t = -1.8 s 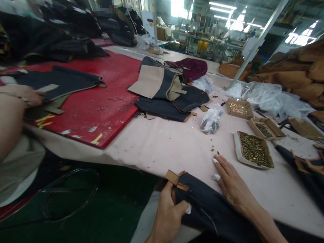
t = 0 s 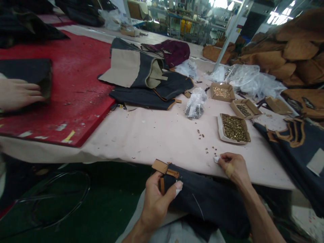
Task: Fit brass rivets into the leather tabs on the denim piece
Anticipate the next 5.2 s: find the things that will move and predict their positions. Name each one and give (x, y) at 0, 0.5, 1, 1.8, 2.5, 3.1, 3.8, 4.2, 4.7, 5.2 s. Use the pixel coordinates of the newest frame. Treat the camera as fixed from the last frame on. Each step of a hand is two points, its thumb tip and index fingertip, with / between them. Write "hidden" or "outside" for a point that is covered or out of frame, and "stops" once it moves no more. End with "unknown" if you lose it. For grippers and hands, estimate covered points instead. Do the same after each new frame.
dark denim piece with leather tabs: (207, 197) (206, 204) (198, 216) (204, 218) (205, 219) (205, 209) (211, 197) (213, 196) (211, 199) (217, 214)
small brass rivet: (216, 156) (216, 157) (216, 163) (182, 189) (183, 191) (187, 186) (184, 180) (186, 179) (184, 180) (188, 188)
small brass rivet: hidden hidden hidden hidden hidden hidden (215, 153) (214, 153) (215, 157) (214, 169)
left hand: (179, 183)/(175, 171) (167, 189)/(170, 174) (165, 190)/(169, 188) (177, 190)/(182, 187) (181, 192)/(184, 193) (181, 189)/(185, 190) (179, 181)/(183, 178) (181, 181)/(184, 179) (181, 183)/(183, 184) (182, 192)/(181, 195)
right hand: (219, 159)/(219, 160) (219, 160)/(219, 160) (221, 169)/(222, 166) (191, 196)/(185, 193) (192, 195)/(186, 193) (193, 186)/(194, 189) (220, 161)/(220, 163) (219, 155)/(220, 158) (222, 160)/(219, 162) (217, 172)/(218, 171)

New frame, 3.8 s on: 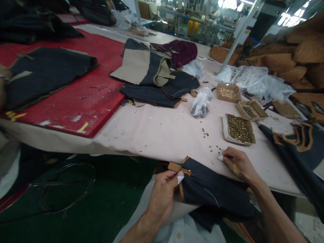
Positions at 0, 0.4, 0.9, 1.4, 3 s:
dark denim piece with leather tabs: (215, 189) (217, 188) (216, 190) (221, 204) (220, 209)
small brass rivet: (189, 171) (192, 171) (190, 172) (193, 179) hidden
small brass rivet: (219, 151) (218, 150) (220, 153) (218, 164) (194, 188)
left hand: (185, 172)/(188, 170) (187, 172)/(189, 171) (187, 174)/(188, 175) (188, 182)/(186, 185) (193, 188)/(194, 190)
right hand: (224, 158)/(224, 160) (224, 152)/(224, 155) (226, 157)/(222, 158) (221, 168)/(222, 166) (200, 189)/(202, 192)

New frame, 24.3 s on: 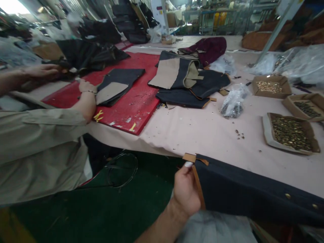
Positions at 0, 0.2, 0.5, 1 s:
dark denim piece with leather tabs: hidden (244, 191) (248, 197) (246, 201)

